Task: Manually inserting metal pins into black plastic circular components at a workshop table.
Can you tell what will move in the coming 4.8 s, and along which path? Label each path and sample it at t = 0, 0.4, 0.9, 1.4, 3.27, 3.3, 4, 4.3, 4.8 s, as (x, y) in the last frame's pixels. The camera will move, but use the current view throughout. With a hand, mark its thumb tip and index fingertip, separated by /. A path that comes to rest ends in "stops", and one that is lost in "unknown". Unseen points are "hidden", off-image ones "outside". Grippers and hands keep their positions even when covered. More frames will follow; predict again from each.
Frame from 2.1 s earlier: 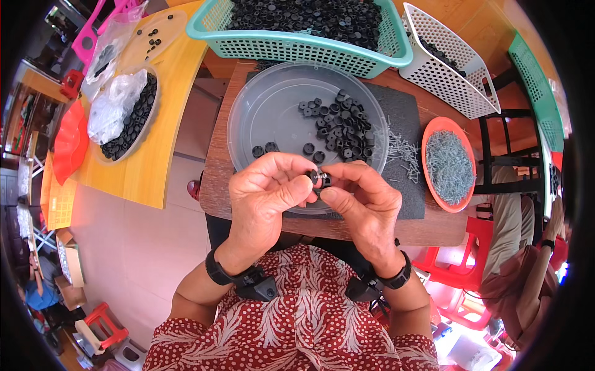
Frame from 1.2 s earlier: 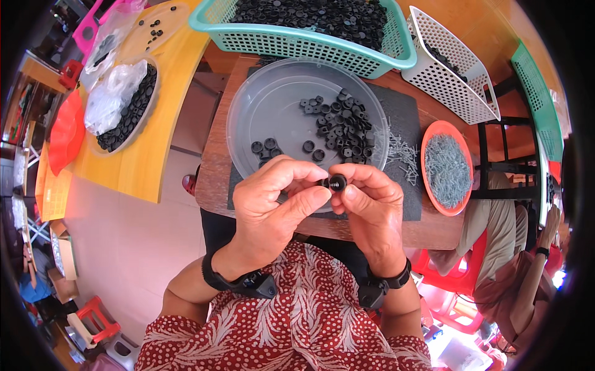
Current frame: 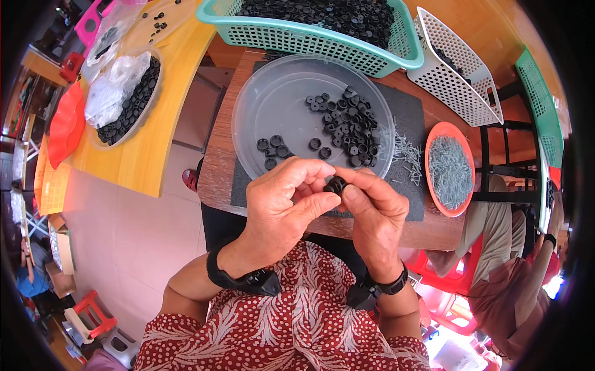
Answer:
left hand: (334, 196)/(329, 176) (335, 202)/(330, 177) (339, 210)/(338, 183) (343, 210)/(331, 193) (330, 148)/(328, 150) (329, 146)/(328, 151) (329, 166)/(340, 155) (333, 173)/(341, 160) (328, 164)/(329, 167)
right hand: (345, 192)/(340, 172) (348, 194)/(346, 179) (348, 197)/(347, 188) (346, 197)/(345, 193) (430, 151)/(431, 143) (423, 163)/(424, 155) (399, 195)/(399, 186) (400, 196)/(398, 182) (399, 190)/(403, 185)

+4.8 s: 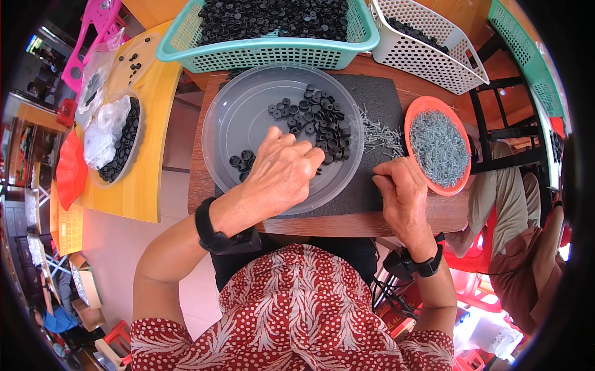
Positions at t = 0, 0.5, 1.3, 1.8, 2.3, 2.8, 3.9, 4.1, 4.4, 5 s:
small black plastic disc: hidden hidden (296, 198) (294, 195) (289, 197) (291, 195) (269, 171) (270, 168) (275, 174) (275, 187)
metal pin: hidden hidden (306, 191) (304, 195) (300, 196) (299, 194) (277, 168) (279, 168) (281, 174) (282, 186)
black plastic wheel cap: hidden hidden (296, 151) (296, 151) (296, 151) (296, 151) (294, 157) (290, 164) (282, 172) (286, 185)
left hand: (302, 167)/(303, 170) (301, 171)/(302, 167) (298, 210)/(296, 184) (294, 208)/(291, 183) (292, 203)/(287, 187) (290, 204)/(286, 183) (268, 175)/(267, 162) (270, 171)/(268, 160) (276, 179)/(272, 166) (275, 193)/(274, 176)
right hand: (382, 179)/(384, 173) (369, 184)/(374, 178) (311, 197)/(319, 184) (308, 199)/(319, 190) (307, 200)/(316, 193) (306, 202)/(312, 195) (310, 163)/(308, 157) (299, 176)/(300, 162) (292, 186)/(295, 172) (296, 196)/(292, 175)

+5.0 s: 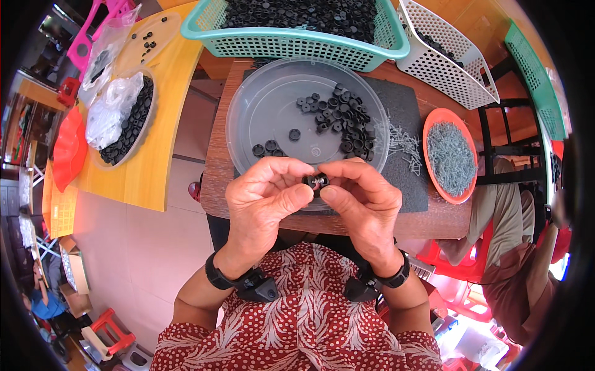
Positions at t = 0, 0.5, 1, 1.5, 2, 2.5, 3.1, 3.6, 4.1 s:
small black plastic disc: (309, 182) (313, 184) (320, 185) (319, 185) (317, 188) (317, 188) (316, 190) (319, 190) (323, 191)
metal pin: (316, 181) (321, 185) (328, 185) (327, 184) hidden hidden hidden hidden hidden
left hand: (309, 187)/(307, 171) (312, 189)/(309, 172) (323, 193)/(314, 178) (324, 192)/(314, 177) (317, 195)/(311, 179) (318, 194)/(314, 180) (323, 199)/(317, 182) (326, 200)/(316, 178) (326, 207)/(321, 178)
right hand: (325, 192)/(326, 171) (331, 198)/(335, 170) (340, 196)/(338, 171) (333, 196)/(335, 169) (331, 197)/(334, 173) (333, 197)/(335, 171) (339, 192)/(339, 171) (337, 192)/(334, 172) (339, 193)/(338, 177)

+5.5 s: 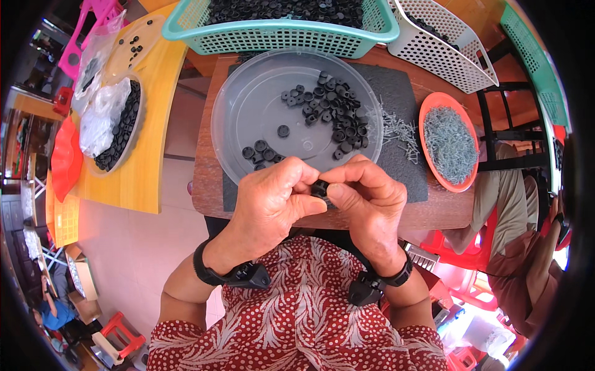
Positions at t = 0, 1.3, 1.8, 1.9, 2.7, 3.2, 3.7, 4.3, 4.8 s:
small black plastic disc: hidden hidden hidden hidden hidden (315, 157) (309, 166) (318, 173) (318, 173)
left hand: (325, 204)/(311, 184) (325, 203)/(314, 188) (292, 164)/(297, 143) (278, 145)/(280, 124) (333, 161)/(328, 153) (315, 169)/(317, 155) (310, 176)/(310, 159) (319, 184)/(321, 166) (320, 183)/(321, 167)
right hand: (328, 191)/(327, 180) (321, 206)/(328, 184) (450, 66)/(447, 59) (458, 48)/(458, 42) (421, 112)/(421, 105) (408, 155)/(410, 156) (404, 156)/(404, 146) (399, 156)/(400, 148) (399, 156)/(397, 152)

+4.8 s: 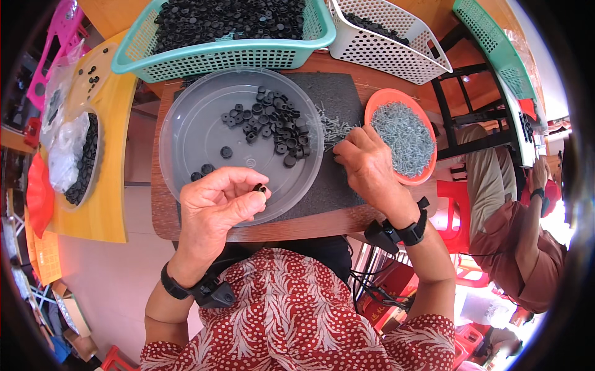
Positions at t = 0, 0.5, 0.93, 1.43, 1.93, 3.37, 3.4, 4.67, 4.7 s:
small black plastic disc: (259, 188) (263, 197) (267, 200) (267, 203) (266, 204) (216, 181) (214, 180) (229, 183) (229, 184)
metal pin: hidden hidden (272, 190) (274, 195) hidden (225, 179) (222, 178) (237, 181) (237, 182)
black plastic wheel cap: (226, 152) (226, 152) (226, 152) (226, 152) (226, 152) (226, 152) (226, 152) (250, 181) (252, 182)
left hand: (261, 198)/(262, 182) (265, 209)/(264, 186) (272, 211)/(265, 191) (269, 214)/(266, 195) (269, 211)/(261, 196) (220, 189)/(222, 176) (212, 185)/(213, 172) (230, 191)/(228, 175) (231, 192)/(229, 175)
right hand: (348, 158)/(345, 155) (341, 176)/(344, 169) (287, 204)/(285, 184) (282, 203)/(283, 185) (274, 199)/(274, 185) (269, 172)/(259, 151) (271, 163)/(260, 143) (256, 195)/(252, 175) (257, 196)/(252, 175)

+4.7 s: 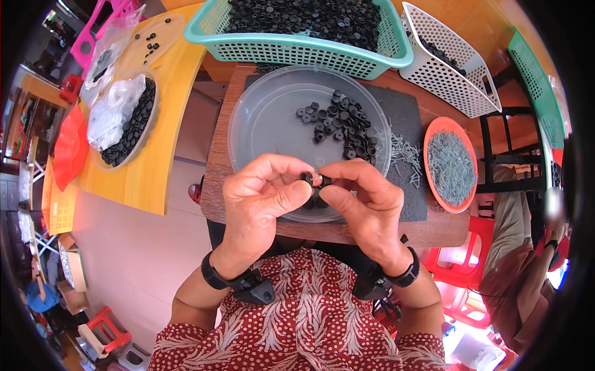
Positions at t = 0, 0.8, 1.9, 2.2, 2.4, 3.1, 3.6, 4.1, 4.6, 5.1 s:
small black plastic disc: (307, 178) (320, 192) (325, 197) (328, 201) (329, 202) (331, 208) (333, 206) (335, 206) hidden hidden
metal pin: (315, 178) (328, 194) hidden hidden hidden hidden hidden hidden hidden hidden
black plastic wheel cap: (325, 181) (338, 192) (332, 194) (332, 199) (334, 200) (335, 207) (337, 205) (339, 206) (338, 208) (391, 155)
left hand: (308, 186)/(306, 169) (319, 202)/(315, 180) (331, 207)/(320, 188) (333, 214)/(325, 186) (335, 218)/(329, 187) (335, 225)/(332, 197) (341, 219)/(331, 202) (344, 219)/(329, 202) (349, 228)/(327, 198) (324, 187)/(319, 161)
right hand: (325, 194)/(327, 174) (339, 203)/(344, 177) (338, 204)/(342, 182) (343, 201)/(342, 187) (345, 202)/(345, 188) (341, 209)/(343, 198) (343, 208)/(344, 196) (345, 207)/(346, 197) (346, 205)/(348, 199) (399, 155)/(396, 147)

